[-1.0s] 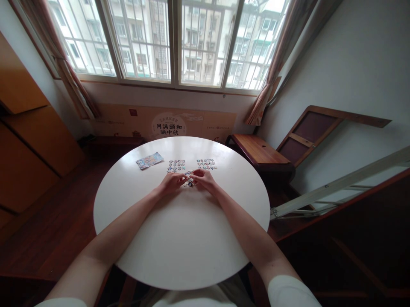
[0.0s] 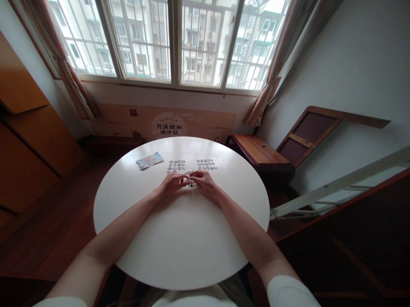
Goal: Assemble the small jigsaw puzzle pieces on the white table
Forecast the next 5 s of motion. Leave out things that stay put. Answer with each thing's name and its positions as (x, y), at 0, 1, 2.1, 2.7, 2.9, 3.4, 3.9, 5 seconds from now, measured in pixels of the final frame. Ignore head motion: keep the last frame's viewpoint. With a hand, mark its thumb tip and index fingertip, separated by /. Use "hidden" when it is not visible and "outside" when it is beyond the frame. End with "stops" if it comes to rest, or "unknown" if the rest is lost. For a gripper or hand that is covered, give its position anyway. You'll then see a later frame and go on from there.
small jigsaw puzzle piece: (188, 176) (188, 176) (187, 175) (171, 164) (171, 164) (179, 172) (179, 171) (179, 176)
left hand: (190, 183)/(190, 180) (188, 181)/(188, 177) (187, 180)/(186, 177) (172, 166)/(171, 163) (171, 166)/(170, 164) (180, 175)/(179, 173) (179, 175)/(178, 171) (178, 178)/(180, 177)
right hand: (190, 178)/(189, 177) (190, 175)/(190, 176) (188, 178)/(189, 178) (192, 174)/(189, 171) (185, 182)/(185, 172) (185, 185)/(184, 178) (186, 182)/(185, 178) (190, 179)/(188, 179)

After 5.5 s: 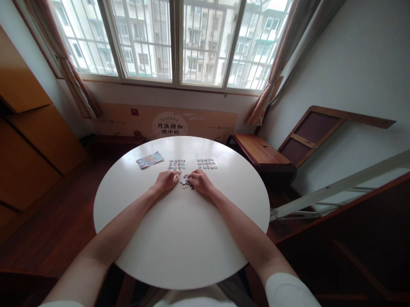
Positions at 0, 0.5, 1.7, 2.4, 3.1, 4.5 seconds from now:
left hand: (178, 177)/(180, 173) (176, 176)/(179, 172) (178, 175)/(179, 173) (182, 178)/(183, 177) (182, 178)/(183, 177) (186, 177)/(187, 175)

